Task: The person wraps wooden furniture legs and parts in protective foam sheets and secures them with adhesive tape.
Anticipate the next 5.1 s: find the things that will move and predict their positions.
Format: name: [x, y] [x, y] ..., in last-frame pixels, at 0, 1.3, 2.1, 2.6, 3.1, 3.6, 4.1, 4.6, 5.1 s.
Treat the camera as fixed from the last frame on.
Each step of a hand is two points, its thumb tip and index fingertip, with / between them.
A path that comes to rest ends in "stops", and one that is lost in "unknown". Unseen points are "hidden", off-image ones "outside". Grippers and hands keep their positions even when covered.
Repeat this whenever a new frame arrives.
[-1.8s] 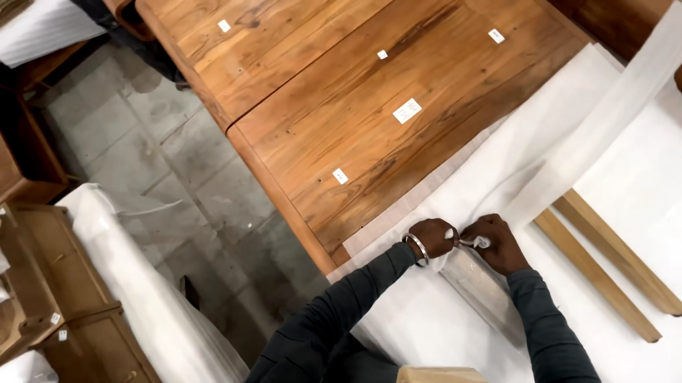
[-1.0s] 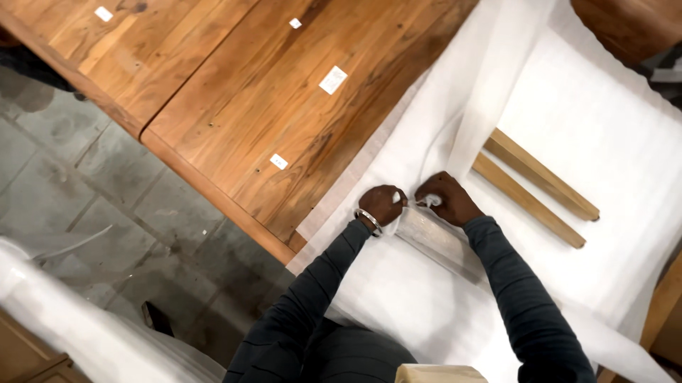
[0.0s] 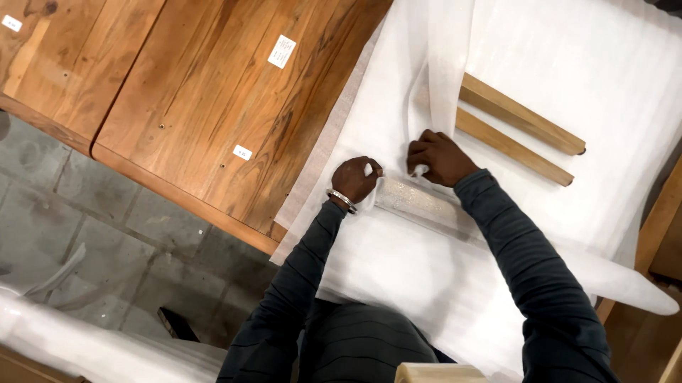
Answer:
foam-wrapped wooden legs: [437, 211] [453, 217] stops
large white foam sheet: [522, 90] [524, 94] [535, 97] [537, 99] [534, 94] [527, 96] [518, 101] [514, 104] [511, 106]
small blade with white grip: [419, 170] hidden hidden hidden [466, 180] hidden hidden hidden hidden
left hand: [380, 170]/[377, 172] [416, 173]/[407, 177] [430, 185]/[415, 176] [426, 186]/[419, 184] [434, 188]/[424, 182] [439, 172]/[454, 158] [427, 189]/[433, 148] [426, 186]/[416, 156] [425, 187]/[414, 153]
right hand: [418, 177]/[412, 173] [425, 174]/[423, 170] [435, 184]/[433, 177] [443, 190]/[438, 184] [456, 183]/[451, 173] [441, 181]/[447, 175] [433, 181]/[439, 176] [447, 184]/[450, 180] [473, 194]/[482, 192]

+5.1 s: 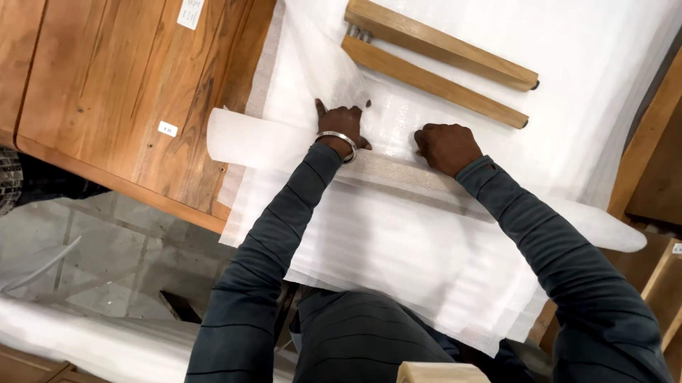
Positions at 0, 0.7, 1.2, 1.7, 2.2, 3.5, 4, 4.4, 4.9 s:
large white foam sheet: [453, 48] [461, 52] [468, 50] [465, 49] [461, 47] [480, 23] stops
small blade with white grip: hidden hidden hidden hidden hidden [576, 169] [563, 177] [554, 183] hidden
left hand: [371, 149]/[357, 114] [369, 148]/[352, 112] [367, 148]/[357, 105] [366, 149]/[352, 106] [362, 147]/[351, 106] [378, 143]/[366, 99] [518, 175]/[554, 148] [520, 186]/[542, 178] [533, 173]/[541, 167]
right hand: [417, 152]/[426, 148] [479, 165]/[491, 165] [504, 174]/[516, 174] [537, 184]/[546, 186] [586, 192]/[592, 191] [552, 159]/[561, 160] [536, 182]/[552, 167] [544, 186]/[554, 176] [548, 187]/[563, 179]

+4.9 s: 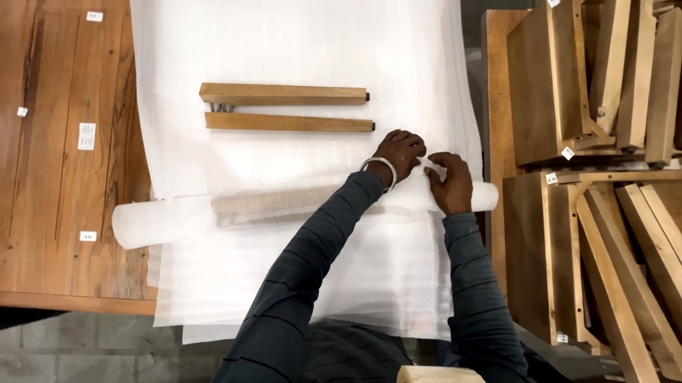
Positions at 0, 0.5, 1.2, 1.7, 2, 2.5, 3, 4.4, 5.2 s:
foam-wrapped wooden legs: [296, 204] [296, 204] [296, 204] [296, 204] [296, 204] [296, 204] [296, 204] [278, 192] [268, 191]
large white foam sheet: [298, 64] [298, 64] [298, 64] [298, 64] [298, 64] [298, 64] [298, 64] [293, 50] [292, 52]
left hand: [417, 162]/[421, 155] [417, 190]/[428, 142] [411, 195]/[423, 144] [417, 174]/[426, 146] [395, 169]/[428, 155] [412, 154]/[409, 150] [422, 154]/[421, 141] [450, 154]/[444, 149] [436, 155]/[436, 148]
right hand: [426, 169]/[433, 157] [420, 165]/[425, 157] [459, 180]/[454, 177] [443, 167]/[456, 146] [431, 177]/[450, 154] [405, 168]/[422, 154] [442, 160]/[472, 155] [456, 156]/[456, 160] [451, 152]/[453, 157]

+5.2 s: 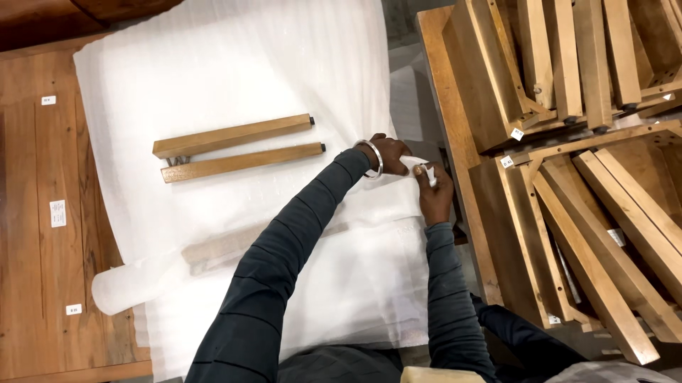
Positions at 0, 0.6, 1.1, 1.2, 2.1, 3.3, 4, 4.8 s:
foam-wrapped wooden legs: [245, 245] [245, 245] [245, 245] [245, 245] [245, 245] [245, 245] [269, 239] [272, 233]
small blade with white grip: [429, 176] [412, 177] [411, 176] [409, 177] [401, 180] [403, 185] hidden hidden
left hand: [405, 171]/[405, 163] [405, 153]/[400, 150] [396, 168]/[394, 162] [397, 167]/[394, 161] [390, 158]/[392, 151] [385, 143]/[387, 131] [310, 157]/[296, 132] [303, 197]/[298, 190]
right hand: [416, 167]/[420, 171] [397, 171]/[405, 169] [399, 169]/[405, 165] [401, 173]/[405, 169] [384, 174]/[391, 176] [387, 183]/[396, 174] [316, 198]/[330, 191] [312, 184]/[333, 185]

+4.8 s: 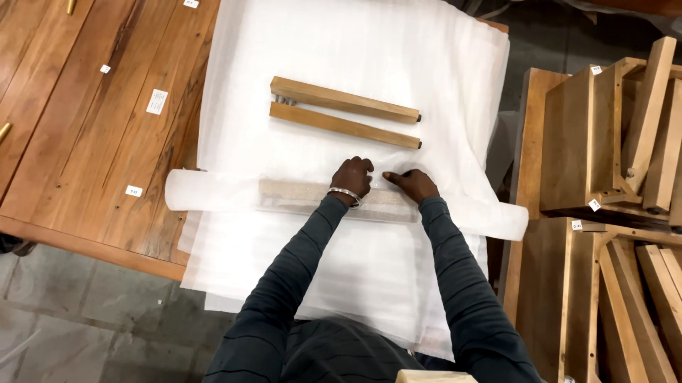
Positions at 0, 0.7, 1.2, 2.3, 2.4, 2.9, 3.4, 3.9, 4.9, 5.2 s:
foam-wrapped wooden legs: [336, 200] [336, 199] [338, 201] [345, 201] [345, 201] [345, 201] [349, 202] [350, 203] [350, 241] [350, 251]
left hand: [372, 181]/[370, 173] [307, 181]/[306, 181] [301, 186]/[303, 179] [310, 179]/[327, 170] [311, 180]/[325, 171] [325, 164]/[322, 164] [295, 171]/[317, 154] [303, 169]/[305, 149] [325, 259]/[326, 247] [324, 269]/[325, 229]
right hand: [384, 173]/[398, 183] [335, 178]/[339, 179] [322, 179]/[320, 178] [324, 177]/[333, 167] [323, 176]/[333, 167] [318, 175]/[324, 171] [309, 177]/[316, 180] [314, 179]/[325, 180] [334, 258]/[331, 256] [333, 274]/[333, 274]

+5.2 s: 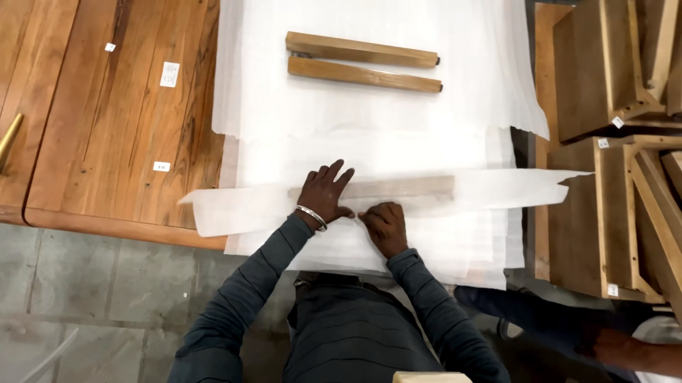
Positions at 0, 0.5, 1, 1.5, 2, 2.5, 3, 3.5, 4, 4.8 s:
foam-wrapped wooden legs: [375, 195] [377, 191] [384, 187] [378, 196] [378, 194] [386, 184] [390, 197] [387, 219] [385, 181] [385, 179]
roll of clear adhesive tape: [430, 378] [430, 378] [402, 326] [371, 230] [376, 235] [363, 226] [369, 173] [372, 180] [385, 195] [412, 236]
left hand: [354, 214]/[349, 174] [354, 217]/[350, 182] [358, 209]/[355, 173] [359, 215]/[354, 176] [360, 218]/[371, 176] [355, 213]/[372, 169] [357, 222]/[383, 178] [360, 224]/[378, 199] [369, 216]/[358, 183] [384, 204]/[396, 180]
right hand: [363, 217]/[363, 215] [457, 302]/[464, 284] outside [381, 198]/[377, 208] [380, 194]/[385, 216] [366, 230]/[378, 214] [368, 232]/[374, 222] [368, 172]/[369, 164] [389, 176]/[387, 176] [398, 210]/[404, 212]

